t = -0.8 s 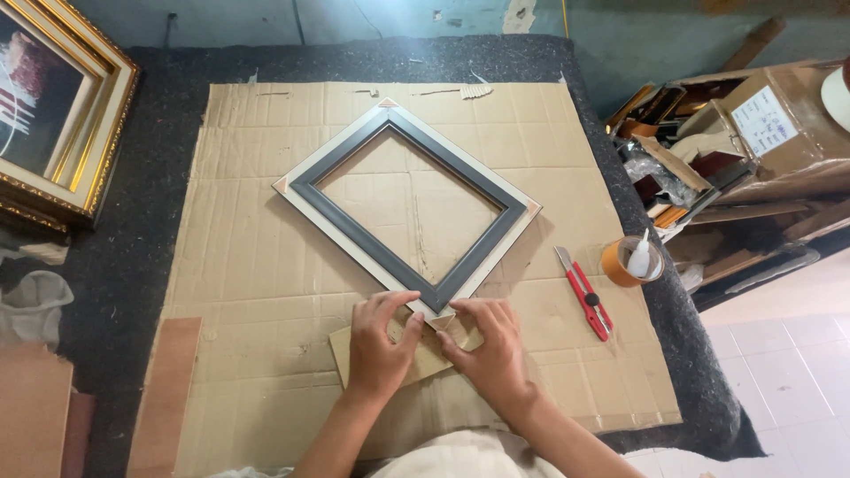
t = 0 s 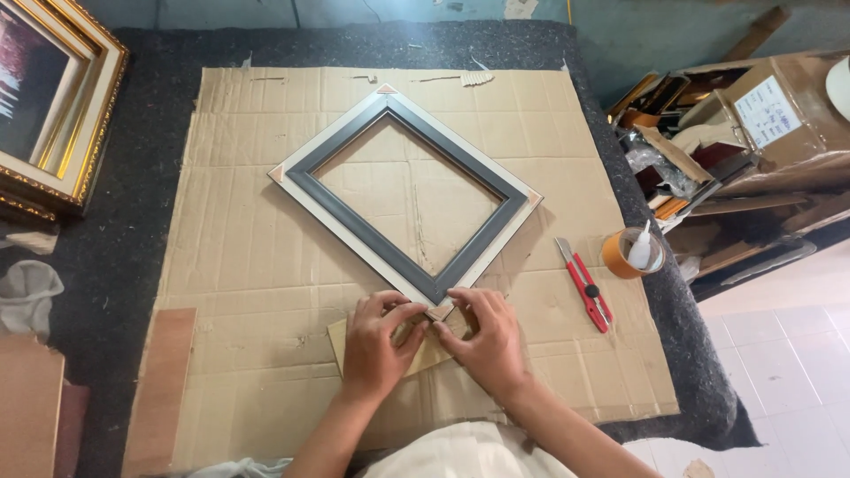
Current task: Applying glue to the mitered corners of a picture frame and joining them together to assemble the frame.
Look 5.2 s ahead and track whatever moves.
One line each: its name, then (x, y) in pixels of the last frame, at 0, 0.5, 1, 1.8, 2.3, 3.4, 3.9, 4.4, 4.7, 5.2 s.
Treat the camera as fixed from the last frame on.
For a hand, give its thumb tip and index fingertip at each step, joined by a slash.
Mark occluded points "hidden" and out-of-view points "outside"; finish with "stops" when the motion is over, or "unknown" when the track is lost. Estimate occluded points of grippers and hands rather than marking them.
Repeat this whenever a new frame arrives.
left hand: (425, 321)/(424, 307) (422, 322)/(423, 308) (420, 322)/(421, 306) (424, 326)/(435, 312) (427, 326)/(441, 311) (417, 325)/(443, 314) (419, 325)/(442, 313) (427, 329)/(440, 316) (407, 316)/(407, 305) (422, 314)/(401, 303)
right hand: (436, 324)/(449, 296) (438, 325)/(449, 298) (438, 326)/(449, 298) (438, 324)/(450, 300) (441, 326)/(448, 302) (454, 304)/(460, 289) (453, 305)/(456, 293) (462, 298)/(462, 290) (482, 292)/(478, 285) (482, 291)/(476, 289)

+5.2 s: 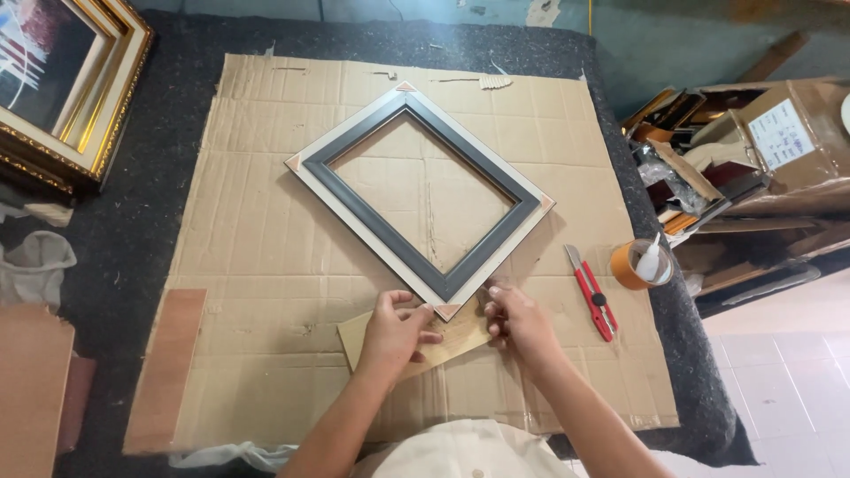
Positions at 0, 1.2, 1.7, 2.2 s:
grey and white picture frame: (420, 195) (424, 199) (402, 208) (376, 209)
left hand: (432, 310)/(411, 299) (449, 302)/(442, 327) (394, 320)/(379, 331) (335, 317)/(318, 326)
right hand: (492, 292)/(485, 289) (464, 287)/(445, 326) (520, 260)/(494, 269) (488, 265)/(486, 280)

